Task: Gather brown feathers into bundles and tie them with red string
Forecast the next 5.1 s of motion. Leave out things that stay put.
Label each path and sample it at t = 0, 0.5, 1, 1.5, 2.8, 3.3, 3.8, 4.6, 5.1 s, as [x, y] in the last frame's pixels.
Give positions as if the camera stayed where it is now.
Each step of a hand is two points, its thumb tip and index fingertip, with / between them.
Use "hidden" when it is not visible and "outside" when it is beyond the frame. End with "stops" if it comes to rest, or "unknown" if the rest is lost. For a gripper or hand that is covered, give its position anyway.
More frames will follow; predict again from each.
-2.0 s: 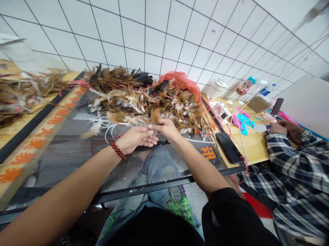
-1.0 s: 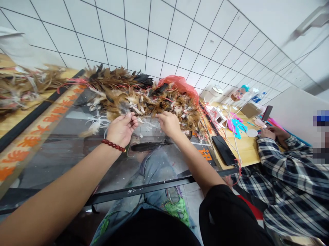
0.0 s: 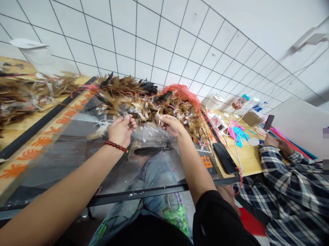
brown feather bundle: [124, 111] [130, 112] [137, 113] [138, 114] [137, 113] [144, 115] [143, 113] [141, 114] [138, 114]
left hand: [131, 114]/[132, 116] [137, 119]/[138, 120] [144, 124]/[146, 124] [144, 124]/[146, 125] [139, 120]/[142, 122] [152, 126]/[150, 130] [150, 124]/[148, 126] [149, 124]/[148, 125] [146, 122]/[145, 124]
right hand: [159, 118]/[161, 120] [157, 118]/[158, 119] [143, 120]/[144, 120] [156, 113]/[158, 113] [158, 130]/[159, 129] [160, 127]/[162, 129] [152, 125]/[151, 122] [151, 115]/[151, 117] [157, 111]/[156, 116]

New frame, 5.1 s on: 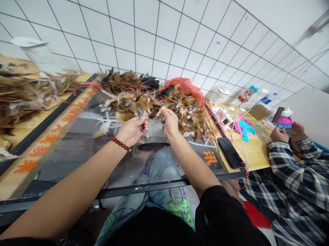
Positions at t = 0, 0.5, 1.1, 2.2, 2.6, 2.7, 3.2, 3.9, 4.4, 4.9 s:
brown feather bundle: [140, 109] [144, 111] [131, 107] [122, 103] [125, 104] [125, 104] [127, 104] [137, 108] [141, 110] [149, 112]
left hand: [148, 118]/[148, 120] [151, 122]/[151, 124] [137, 111]/[139, 113] [133, 107]/[133, 112] [135, 108]/[135, 112] [136, 109]/[136, 112] [138, 110]/[138, 114] [145, 117]/[146, 119] [145, 120]/[147, 120] [154, 126]/[152, 129]
right hand: [159, 106]/[159, 111] [148, 114]/[149, 117] [169, 126]/[162, 124] [160, 118]/[161, 116] [164, 119]/[158, 118] [159, 123]/[154, 123] [162, 114]/[163, 116] [159, 126]/[160, 126] [154, 114]/[156, 117] [153, 115]/[156, 117]

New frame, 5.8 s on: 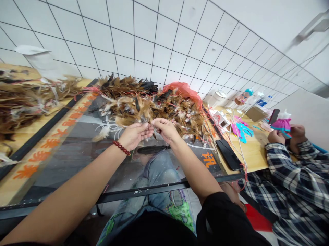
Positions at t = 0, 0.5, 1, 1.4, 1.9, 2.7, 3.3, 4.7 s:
brown feather bundle: [143, 114] [139, 112] [131, 112] [143, 114] [138, 111] [138, 113] [140, 112] [135, 112]
left hand: [149, 125]/[150, 126] [143, 119]/[144, 121] [139, 117]/[139, 119] [148, 124]/[148, 126] [145, 119]/[144, 122] [148, 123]/[146, 124] [147, 121]/[145, 123] [143, 119]/[142, 122]
right hand: [152, 122]/[153, 123] [150, 124]/[151, 124] [149, 126]/[147, 127] [149, 122]/[151, 123] [157, 120]/[156, 121] [161, 119]/[157, 116] [149, 121]/[149, 123] [153, 125]/[149, 125]

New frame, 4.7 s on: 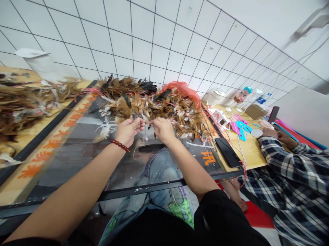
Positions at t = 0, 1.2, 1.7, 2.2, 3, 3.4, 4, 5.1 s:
brown feather bundle: [134, 111] [131, 110] [146, 115] [133, 110] [146, 118] [149, 121] [153, 120] [157, 129]
left hand: [142, 118]/[142, 121] [139, 118]/[140, 121] [149, 124]/[148, 127] [141, 117]/[141, 120] [153, 128]/[149, 134] [154, 132]/[150, 137] [157, 131]/[153, 138] [152, 120]/[153, 119]
right hand: [152, 124]/[148, 124] [161, 119]/[160, 120] [150, 120]/[153, 121] [160, 114]/[162, 118] [151, 121]/[152, 121] [152, 126]/[152, 130] [148, 124]/[152, 127] [154, 123]/[152, 132]

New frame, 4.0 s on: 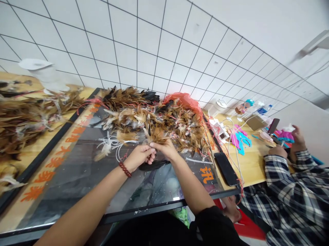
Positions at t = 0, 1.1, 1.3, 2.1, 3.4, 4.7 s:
brown feather bundle: [156, 137] [160, 152] [161, 157] [133, 144] [152, 151] [156, 141]
white tie string: [198, 161] [198, 161] [198, 161] [195, 160] [162, 140] [163, 136]
left hand: [159, 149]/[155, 155] [155, 144]/[155, 140] [161, 146]/[159, 152] [135, 129]/[136, 132] [166, 143]/[161, 147] [165, 141]/[162, 147]
right hand: [151, 143]/[154, 144] [156, 145]/[154, 152] [157, 148]/[156, 155] [203, 161]/[198, 160] [161, 137]/[160, 139] [164, 130]/[161, 133]

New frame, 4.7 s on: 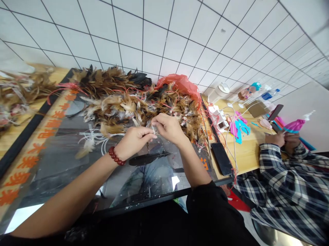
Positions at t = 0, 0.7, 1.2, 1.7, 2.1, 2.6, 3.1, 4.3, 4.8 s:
brown feather bundle: [145, 135] [138, 134] [137, 140] [137, 133] [139, 138] [139, 143] [133, 132] [134, 124] [136, 122]
white tie string: [154, 129] [145, 124] [150, 128] [146, 122] [149, 122] [151, 124] [145, 123] [146, 123] [150, 124]
left hand: [155, 135]/[153, 141] [147, 122]/[144, 121] [152, 131]/[146, 133] [143, 117]/[140, 116] [149, 124]/[149, 117] [152, 130]/[151, 126] [141, 117]/[140, 116] [145, 118]/[144, 121] [147, 121]/[147, 126]
right hand: [155, 123]/[152, 126] [149, 132]/[147, 132] [150, 122]/[149, 126] [150, 124]/[150, 128] [153, 120]/[153, 124] [152, 120]/[152, 123] [151, 118]/[150, 120] [153, 119]/[155, 124] [155, 116]/[157, 121]

